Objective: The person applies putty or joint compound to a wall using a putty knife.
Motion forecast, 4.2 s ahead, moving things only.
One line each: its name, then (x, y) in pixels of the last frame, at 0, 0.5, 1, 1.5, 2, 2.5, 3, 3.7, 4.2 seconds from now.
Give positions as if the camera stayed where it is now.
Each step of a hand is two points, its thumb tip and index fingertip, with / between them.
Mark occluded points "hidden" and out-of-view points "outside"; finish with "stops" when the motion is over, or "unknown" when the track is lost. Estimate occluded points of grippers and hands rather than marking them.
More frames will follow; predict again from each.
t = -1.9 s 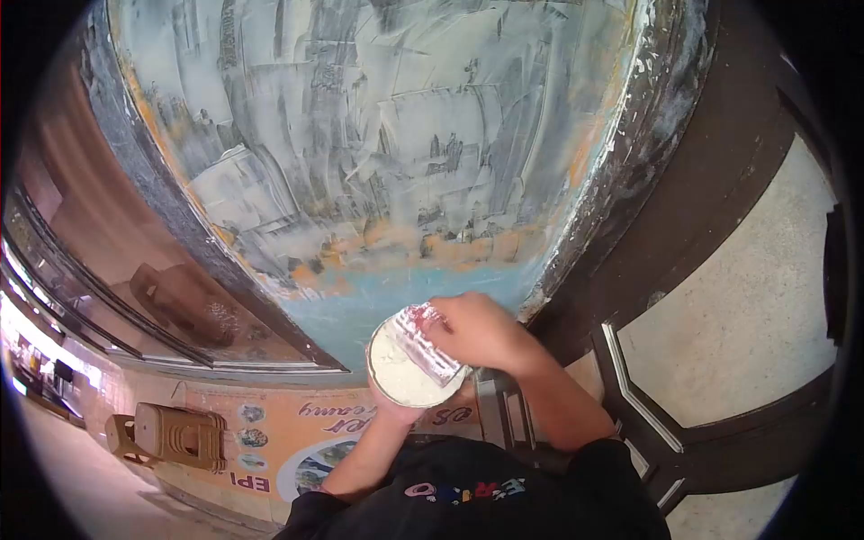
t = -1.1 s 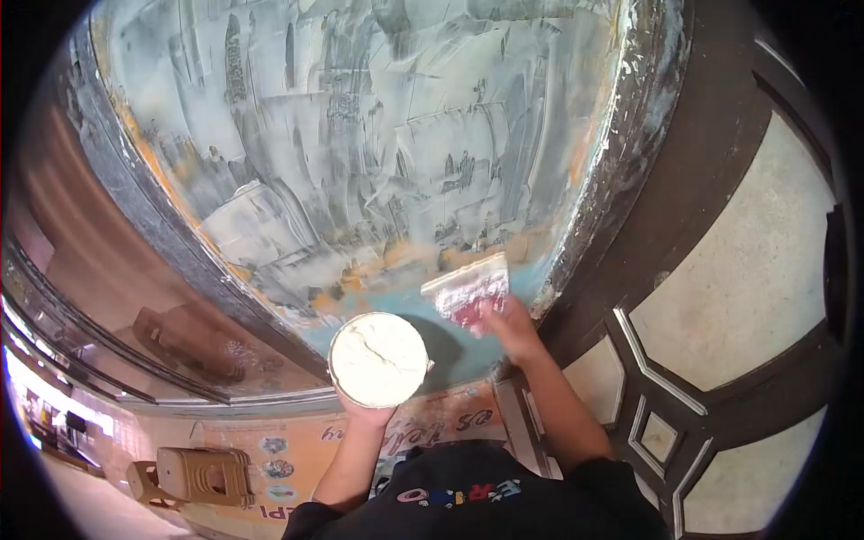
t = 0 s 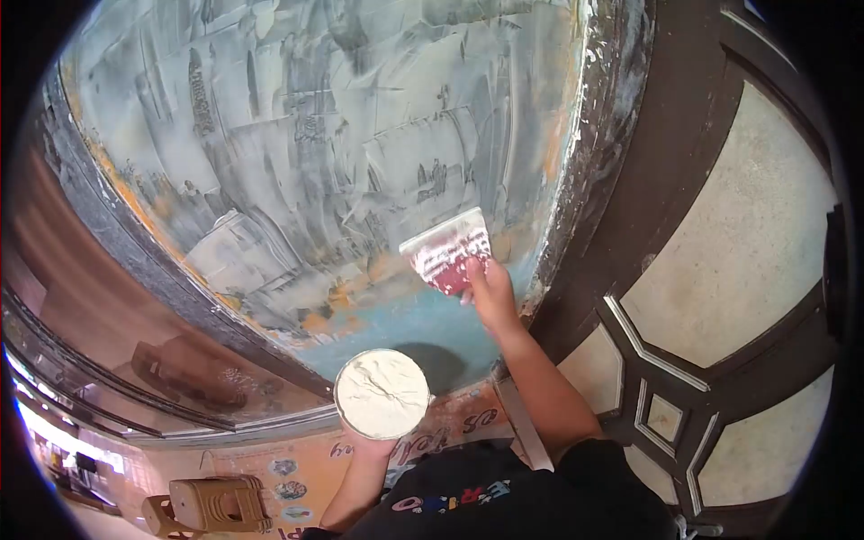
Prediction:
round tub of white putty: (382, 394) (391, 394) (426, 386) (432, 389) (436, 379) (397, 391) (343, 409) (322, 404) (323, 401)
red putty knife: (450, 252) (506, 239) (519, 272) (506, 328) (483, 318) (460, 355) (410, 327) (363, 257) (374, 270)
left hand: (341, 389)/(371, 362) (349, 388)/(379, 362) (391, 376)/(422, 352) (393, 384)/(421, 358) (399, 370)/(429, 341) (353, 388)/(384, 356) (304, 407)/(335, 372) (286, 392)/(320, 370) (288, 392)/(320, 373)
right hand: (468, 261)/(459, 271) (524, 249)/(513, 258) (538, 275)/(529, 283) (522, 322)/(514, 328) (503, 319)/(495, 317) (488, 336)/(464, 335) (422, 340)/(420, 290) (376, 273)/(373, 271) (382, 286)/(381, 290)

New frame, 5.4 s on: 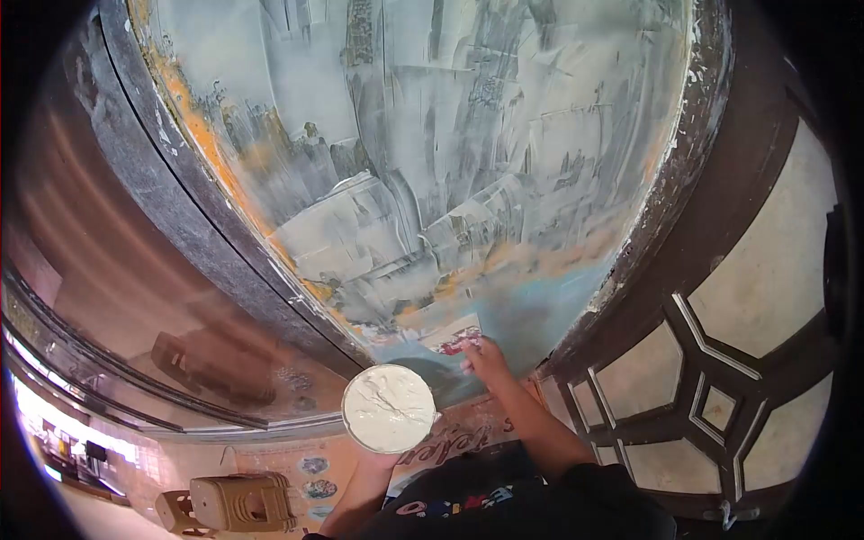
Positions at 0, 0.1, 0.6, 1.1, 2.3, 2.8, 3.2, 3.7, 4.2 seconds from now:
round tub of white putty: (389, 409) (390, 409) (411, 403) (424, 411) (420, 412) (439, 430) (444, 458) (391, 458) (345, 443)
red putty knife: (454, 337) (464, 339) (491, 335) (476, 301) (475, 279) (462, 293) (457, 285) (385, 264) (410, 330)
left hand: (357, 402)/(391, 376) (391, 410)/(396, 378) (376, 391)/(410, 369) (387, 421)/(419, 380) (376, 402)/(415, 377) (390, 431)/(427, 396) (398, 469)/(418, 432) (346, 458)/(372, 426) (310, 434)/(336, 412)
right hand: (464, 343)/(462, 345) (478, 343)/(474, 346) (518, 324)/(506, 317) (491, 314)/(486, 301) (494, 294)/(488, 311) (479, 303)/(480, 321) (477, 309)/(478, 327) (415, 288)/(418, 311) (432, 347)/(428, 359)

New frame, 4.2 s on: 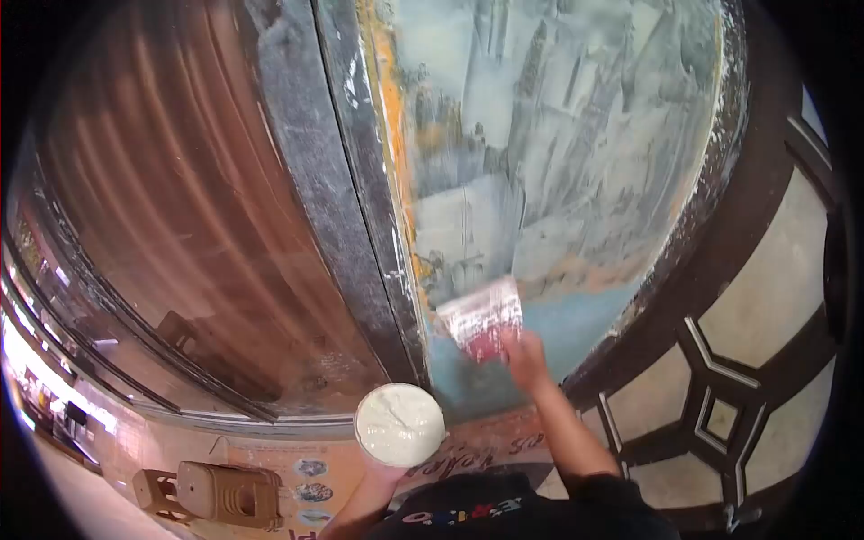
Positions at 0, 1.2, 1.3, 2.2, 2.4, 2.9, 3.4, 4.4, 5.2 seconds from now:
round tub of white putty: (400, 425) (380, 445) (382, 445) (419, 433) (447, 423) (492, 409) (528, 402) (544, 398) (488, 406)
red putty knife: (483, 319) (461, 327) (476, 279) (520, 346) (561, 266) (567, 294) (586, 295) (607, 271) (542, 195)
left hand: (365, 415)/(395, 395) (375, 445)/(380, 416) (377, 443)/(379, 416) (383, 423)/(416, 401) (415, 414)/(446, 391) (455, 402)/(487, 377) (496, 400)/(518, 373) (511, 391)/(537, 364) (447, 403)/(479, 372)
right hand: (502, 333)/(494, 347) (479, 340)/(475, 355) (494, 298)/(483, 313) (538, 341)/(528, 356) (581, 279)/(566, 294) (586, 306)/(578, 319) (604, 304)/(595, 316) (621, 267)/(620, 262) (572, 164)/(566, 150)

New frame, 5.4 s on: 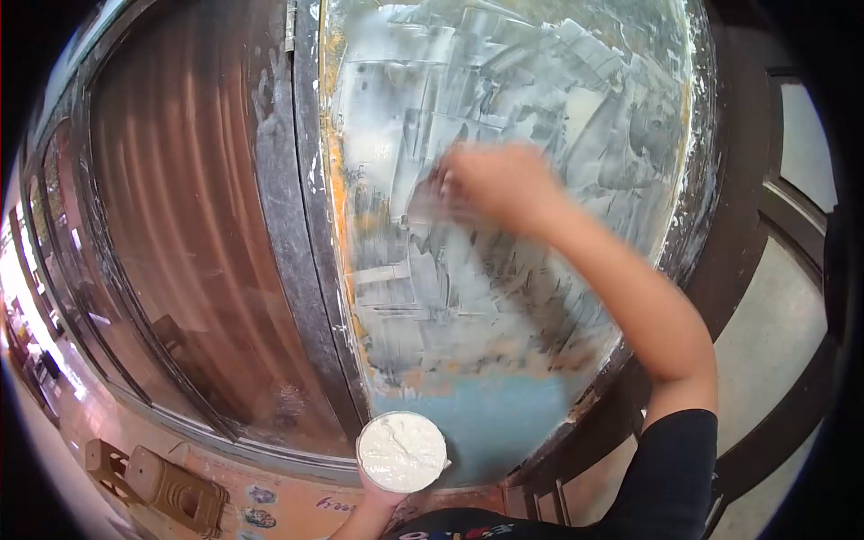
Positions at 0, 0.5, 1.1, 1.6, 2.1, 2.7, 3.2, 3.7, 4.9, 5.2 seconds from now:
round tub of white putty: (401, 452) (381, 451) (365, 450) (352, 456) (344, 453) (347, 451) (354, 446) (371, 448) (436, 418) (436, 420)
red putty knife: (436, 198) (371, 210) (356, 255) (345, 146) (345, 68) (362, 39) (428, 17) outside (424, 380) (432, 396)
left hand: (366, 437)/(401, 420) (344, 439)/(378, 421) (327, 435)/(360, 419) (318, 441)/(353, 427) (309, 439)/(346, 425) (312, 437)/(345, 422) (320, 431)/(353, 416) (339, 434)/(371, 419) (399, 401)/(430, 378) (393, 410)/(425, 384)
right hand: (460, 186)/(464, 174) (398, 186)/(395, 180) (372, 235)/(374, 223) (351, 117)/(359, 103) (351, 61)/(367, 42) (355, 18)/(386, 2) outside outside (438, 373)/(436, 359) (442, 385)/(438, 371)

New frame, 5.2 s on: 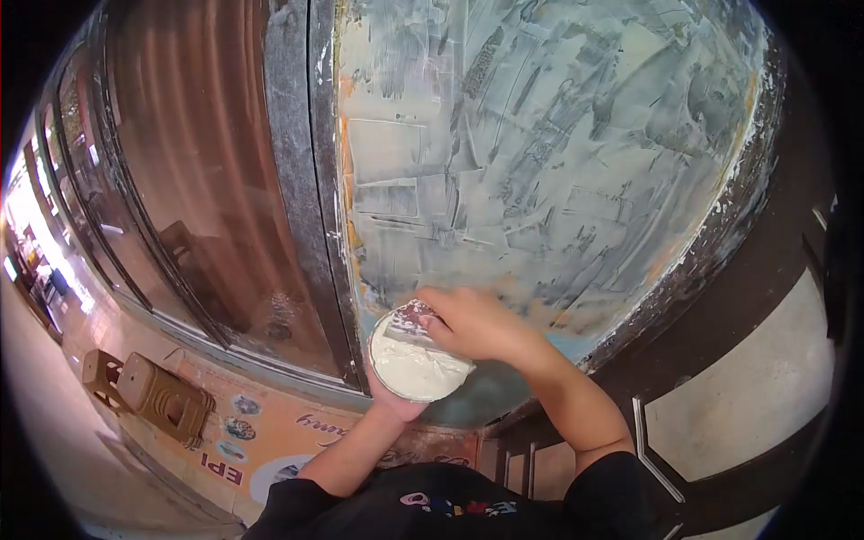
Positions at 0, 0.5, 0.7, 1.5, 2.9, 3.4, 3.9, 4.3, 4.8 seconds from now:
round tub of white putty: (417, 354) (389, 347) (381, 344) (344, 345) (301, 345) (298, 343) (309, 347) (316, 352) (326, 356)
red putty knife: (416, 325) (455, 311) (455, 314) (382, 320) outside outside outside outside outside
left hand: (373, 334)/(414, 310) (344, 335)/(380, 308) (337, 334)/(369, 307) (302, 327)/(348, 303) (268, 322)/(304, 308) (270, 321)/(305, 308) (279, 324)/(314, 314) (284, 327)/(324, 319) (292, 332)/(333, 320)
right hand: (429, 315)/(428, 298) (472, 315)/(474, 309) (478, 320)/(475, 322) (426, 315)/(406, 304) outside outside outside outside outside

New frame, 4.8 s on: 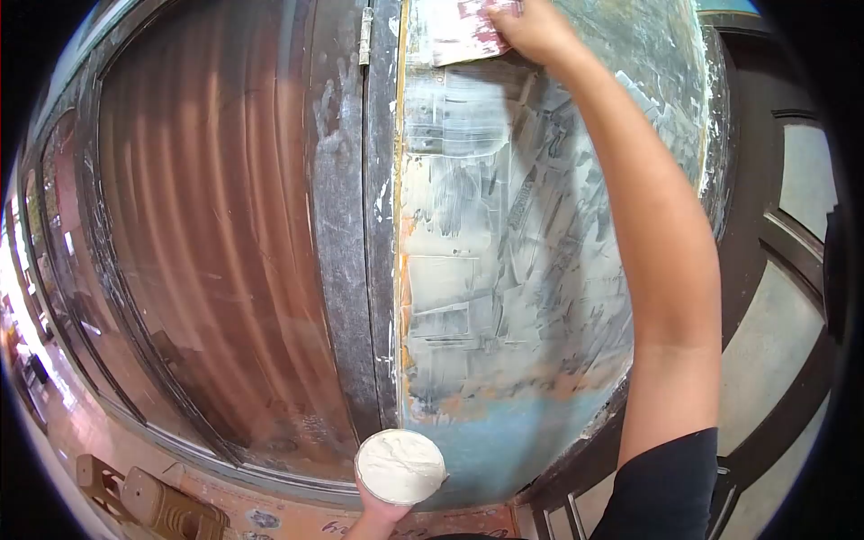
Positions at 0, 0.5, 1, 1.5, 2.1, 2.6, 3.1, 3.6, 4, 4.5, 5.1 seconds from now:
round tub of white putty: (400, 467) (401, 463) (421, 457) (445, 460) (507, 445) (520, 452) (474, 448) (455, 462) (447, 459) (464, 466) (483, 475)
red putty knife: (468, 26) (451, 32) (567, 28) (643, 77) (564, 402) (532, 430) (535, 408) (611, 241) (610, 224) (600, 204) (627, 172)
left hand: (361, 453)/(397, 435) (361, 452)/(396, 433) (383, 446)/(419, 426) (407, 453)/(439, 431) (474, 433)/(503, 414) (486, 443)/(509, 422) (437, 449)/(460, 421) (416, 455)/(449, 431) (412, 449)/(445, 427) unknown
right hand: (500, 10)/(510, 1) (483, 2)/outside (594, 11)/(582, 11) (657, 78)/(661, 83) (572, 387)/(569, 383) (537, 427)/(533, 416) (549, 408)/(539, 399) (623, 249)/(627, 250) (628, 223)/(634, 217) (617, 197)/(622, 183) (643, 167)/(647, 152)

